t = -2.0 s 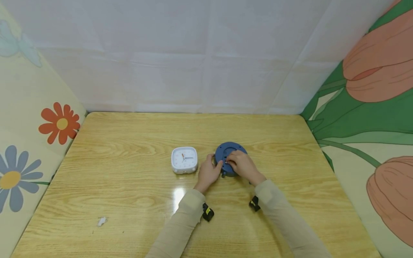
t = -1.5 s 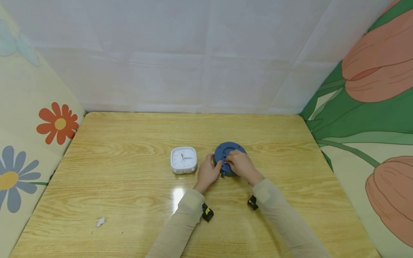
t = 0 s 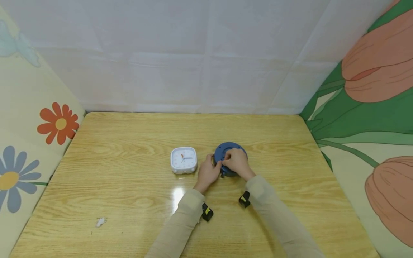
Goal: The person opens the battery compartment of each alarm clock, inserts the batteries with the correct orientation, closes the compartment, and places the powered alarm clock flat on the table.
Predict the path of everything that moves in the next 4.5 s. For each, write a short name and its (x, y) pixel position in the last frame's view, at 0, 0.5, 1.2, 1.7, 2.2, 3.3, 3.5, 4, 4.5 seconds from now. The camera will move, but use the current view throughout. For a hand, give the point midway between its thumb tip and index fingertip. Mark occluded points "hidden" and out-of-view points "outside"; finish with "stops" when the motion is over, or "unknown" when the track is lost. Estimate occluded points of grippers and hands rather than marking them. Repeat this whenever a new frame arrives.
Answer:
right hand: (226, 163) (226, 163) (228, 162) (228, 162) (234, 162) (253, 165) (257, 167) (263, 173) (260, 184)

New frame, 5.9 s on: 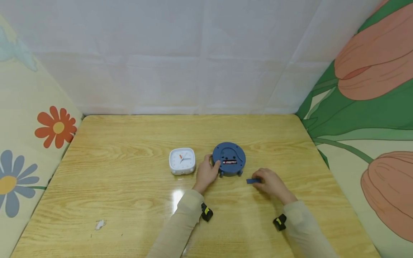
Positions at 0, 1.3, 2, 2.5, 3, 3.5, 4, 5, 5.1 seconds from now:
blue battery cover: (254, 181) (251, 178) (252, 172) (247, 169) (240, 166) (236, 165) (230, 163) (227, 162) (227, 162)
right hand: (255, 184) (255, 181) (255, 175) (251, 172) (244, 170) (239, 167) (234, 166) unknown

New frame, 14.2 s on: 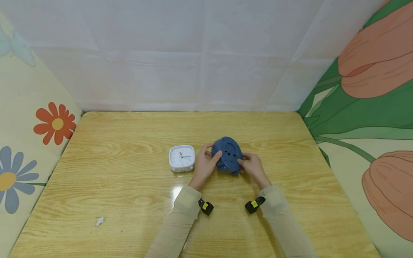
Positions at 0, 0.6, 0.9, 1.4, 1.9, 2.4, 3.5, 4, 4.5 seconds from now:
left hand: (219, 149) (223, 146) (225, 147) (225, 146) (227, 147) (230, 147) (232, 148) (228, 146) (224, 148)

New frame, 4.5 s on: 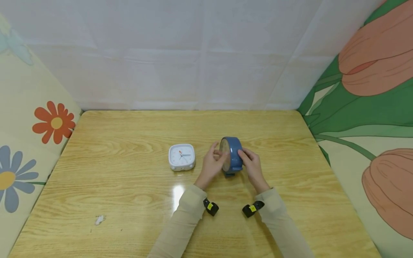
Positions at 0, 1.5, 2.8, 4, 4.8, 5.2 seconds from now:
left hand: (224, 147) (227, 155) (216, 154) stops
right hand: (240, 150) (244, 151) (248, 149) (246, 156) stops

